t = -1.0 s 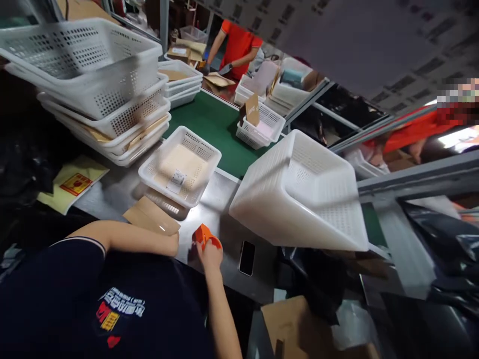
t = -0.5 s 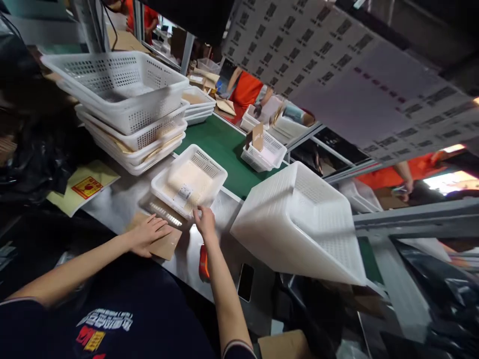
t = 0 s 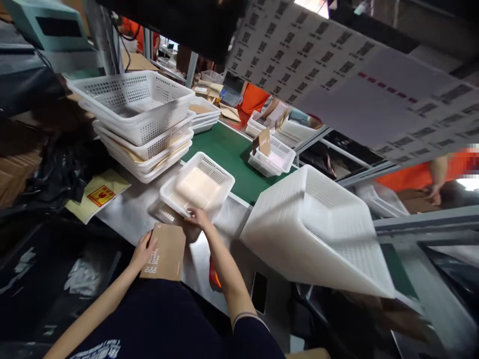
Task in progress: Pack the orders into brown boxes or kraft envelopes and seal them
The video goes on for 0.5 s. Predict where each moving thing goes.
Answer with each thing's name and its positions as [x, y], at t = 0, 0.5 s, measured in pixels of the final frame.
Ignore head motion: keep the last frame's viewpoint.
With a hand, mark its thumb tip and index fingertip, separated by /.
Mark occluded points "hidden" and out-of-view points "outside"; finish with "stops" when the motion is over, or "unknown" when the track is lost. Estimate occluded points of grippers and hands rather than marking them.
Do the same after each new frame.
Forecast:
white shipping label: [188, 212] [182, 252]
left hand: [159, 237]/[159, 231] [188, 240]/[183, 236]
right hand: [186, 216]/[186, 213] [194, 277]/[194, 248]

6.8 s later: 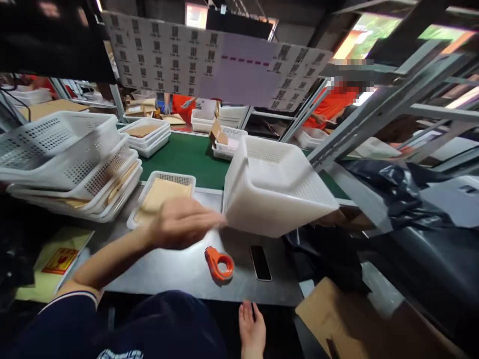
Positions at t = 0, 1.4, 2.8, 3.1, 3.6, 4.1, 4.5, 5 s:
kraft padded envelope: [163, 196] [114, 276] [102, 268] [103, 262] [102, 260] [108, 259] [104, 264] [105, 266]
white and cream lettered pouch: hidden [165, 205] [168, 273] [164, 273] [167, 280] [171, 272] [177, 268] [176, 266]
left hand: [204, 227]/[224, 226] [108, 288]/[101, 265] [135, 267]/[130, 254] [136, 268]/[130, 255] [129, 263]/[132, 261] [124, 285]/[124, 282] [136, 279]/[134, 271] [139, 284]/[137, 269]
right hand: [255, 299]/[262, 293] [164, 226]/[167, 212] [205, 275]/[207, 269] [173, 263]/[174, 251] [152, 271]/[150, 256] [158, 251]/[163, 240] [148, 284]/[148, 263] [146, 277]/[142, 264]

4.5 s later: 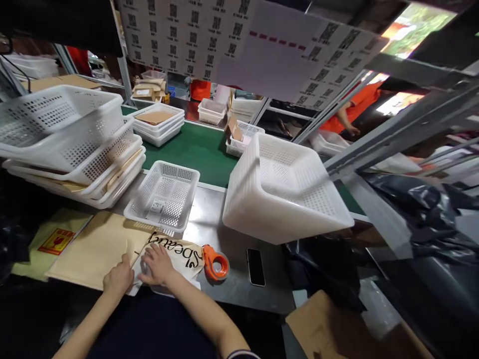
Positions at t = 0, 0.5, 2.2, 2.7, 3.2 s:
kraft padded envelope: [99, 250] [100, 252] [155, 270] [163, 258] [156, 248]
white and cream lettered pouch: [171, 262] [171, 260] hidden [186, 289] [175, 292]
small white plastic basket: [163, 197] [163, 197] [163, 197] [160, 188] [156, 178]
left hand: [130, 268]/[129, 260] [132, 274]/[132, 258] [153, 228]/[158, 232] unknown

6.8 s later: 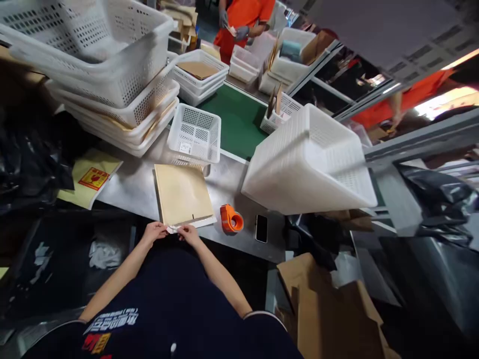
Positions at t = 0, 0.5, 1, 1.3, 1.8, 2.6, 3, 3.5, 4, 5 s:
white adhesive backing strip: [172, 229] [139, 244] [100, 261] [73, 273] hidden hidden hidden hidden hidden hidden
left hand: [171, 226]/[165, 229] [171, 222]/[165, 216] unknown
right hand: [180, 227]/[181, 234] [277, 261]/[266, 265] [189, 222]/[186, 219] [184, 228]/[181, 214] [179, 216]/[173, 209] [178, 214]/[173, 205] [201, 221]/[195, 210] [205, 217]/[196, 211] [201, 234]/[200, 221] [204, 220]/[206, 222]

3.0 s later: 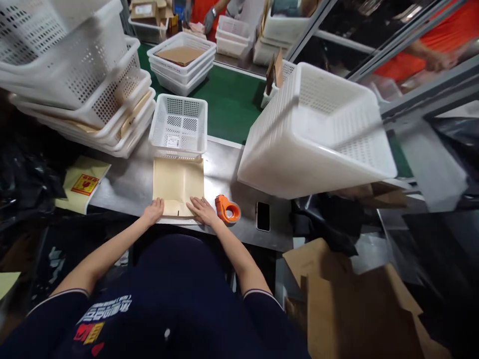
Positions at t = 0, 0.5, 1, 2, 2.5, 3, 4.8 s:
white shipping label: [173, 142] [173, 142] [173, 142] [173, 142] [173, 142] [173, 142] [202, 186]
left hand: [160, 208]/[165, 200] [159, 213]/[170, 205] [160, 226]/[166, 215] [162, 214]/[157, 218] [153, 212]/[147, 214] [173, 209]/[164, 196] [196, 182]/[193, 188]
right hand: [195, 215]/[187, 204] [199, 210]/[189, 206] [196, 228]/[194, 215] [197, 214]/[201, 216] [197, 211]/[206, 208] [187, 209]/[194, 197] [207, 192]/[207, 181]

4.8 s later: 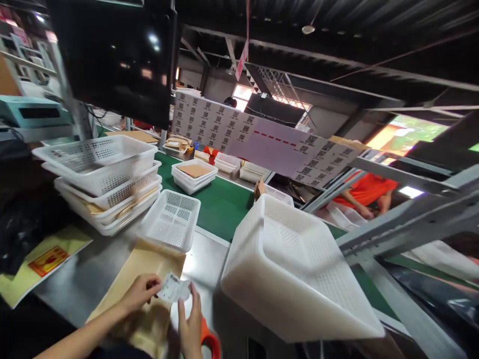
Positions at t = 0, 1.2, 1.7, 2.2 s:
white shipping label: [173, 289] hidden hidden outside
left hand: [165, 283]/[161, 290] outside/[133, 353] unknown

